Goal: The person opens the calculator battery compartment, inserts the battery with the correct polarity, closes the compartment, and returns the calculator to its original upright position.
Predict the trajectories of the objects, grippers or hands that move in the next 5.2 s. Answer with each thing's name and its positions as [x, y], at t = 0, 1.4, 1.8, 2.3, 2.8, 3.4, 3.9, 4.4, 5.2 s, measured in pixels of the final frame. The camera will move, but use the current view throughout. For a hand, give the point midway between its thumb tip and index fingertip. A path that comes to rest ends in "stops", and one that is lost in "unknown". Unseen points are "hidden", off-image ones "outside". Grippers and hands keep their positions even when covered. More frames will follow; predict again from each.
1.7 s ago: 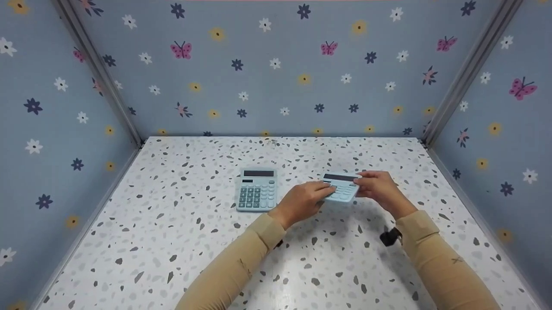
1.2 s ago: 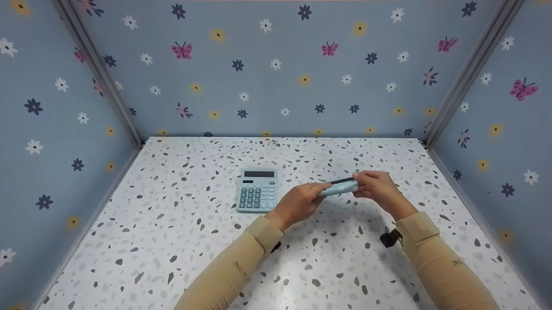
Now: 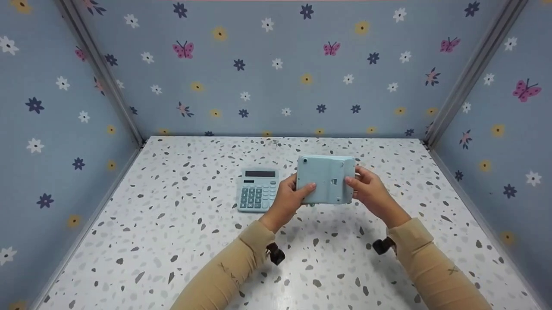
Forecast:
light blue calculator: [325, 180] [304, 199] [300, 199] [291, 197] [281, 192] [277, 192] stops
light blue battery cover: [338, 181] [316, 197] [312, 198] [304, 195] [295, 189] stops
left hand: [307, 174] [287, 189] [283, 188] [274, 186] [265, 183] stops
right hand: [337, 168] [315, 189] [313, 190] [311, 182] [297, 185] [285, 179] stops

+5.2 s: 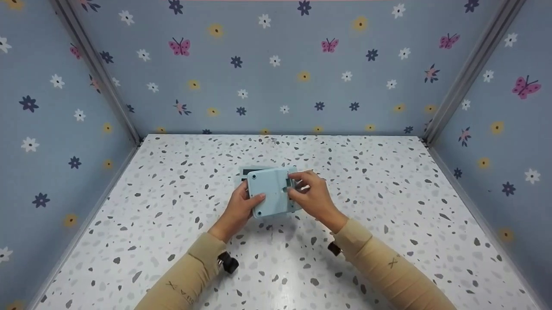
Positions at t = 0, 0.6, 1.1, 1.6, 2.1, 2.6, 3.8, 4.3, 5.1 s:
light blue battery cover: [291, 185] [290, 186] [291, 184] [307, 178] [329, 174] [345, 176] [362, 190] stops
right hand: [283, 179] [281, 182] [283, 180] [298, 171] [319, 169] [336, 171] [354, 185] stops

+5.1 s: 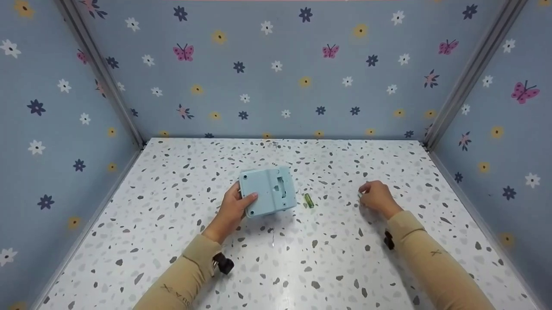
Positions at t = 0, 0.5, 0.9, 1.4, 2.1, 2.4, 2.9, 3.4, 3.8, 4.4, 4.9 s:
green battery: [309, 200] [309, 200] [309, 200] [309, 200] [309, 200] [309, 200] [309, 200] [308, 201] [307, 198] [309, 188] [313, 183]
right hand: [354, 192] [355, 190] [351, 183] [341, 180] [325, 181] [318, 181] [305, 186] [299, 193] [298, 197] [302, 187] [304, 180]

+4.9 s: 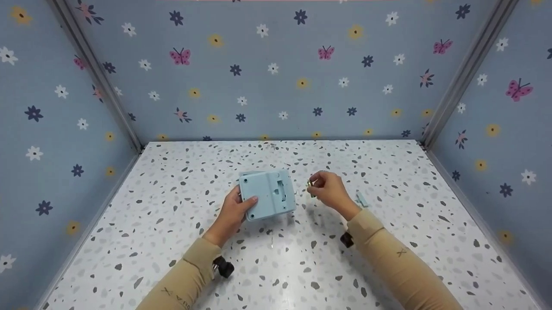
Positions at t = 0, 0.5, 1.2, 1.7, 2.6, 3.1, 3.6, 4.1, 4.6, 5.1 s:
light blue calculator: [267, 195] [272, 193] [280, 193] [283, 194] [286, 196] stops
green battery: [310, 184] [310, 186] [305, 184] [301, 188] [302, 193] stops
left hand: [249, 184] [255, 183] [262, 183] [266, 184] stops

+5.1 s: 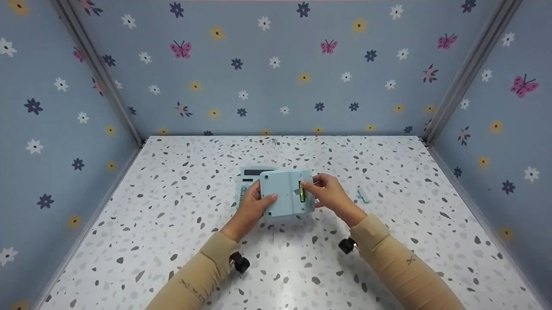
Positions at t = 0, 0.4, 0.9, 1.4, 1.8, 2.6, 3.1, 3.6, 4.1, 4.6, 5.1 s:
light blue battery cover: [362, 195] [362, 195] [362, 195] [362, 195] [362, 195] [362, 195] [363, 196] [362, 194] [363, 192] [363, 182] [360, 179]
right hand: [298, 179] [305, 178] [324, 175] [338, 175] [347, 176] [355, 185] [357, 189] [356, 189] [357, 185] [354, 176] [348, 175]

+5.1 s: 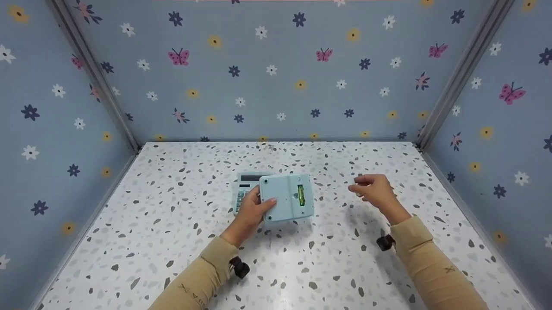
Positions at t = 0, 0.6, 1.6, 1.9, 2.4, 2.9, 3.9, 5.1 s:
light blue battery cover: [355, 183] [341, 184] [313, 191] [313, 192] [312, 192] stops
left hand: [269, 187] [272, 186] [276, 187] stops
right hand: [344, 180] [330, 180] [304, 187] [303, 187] [303, 188] [304, 189] [303, 188] [305, 183]

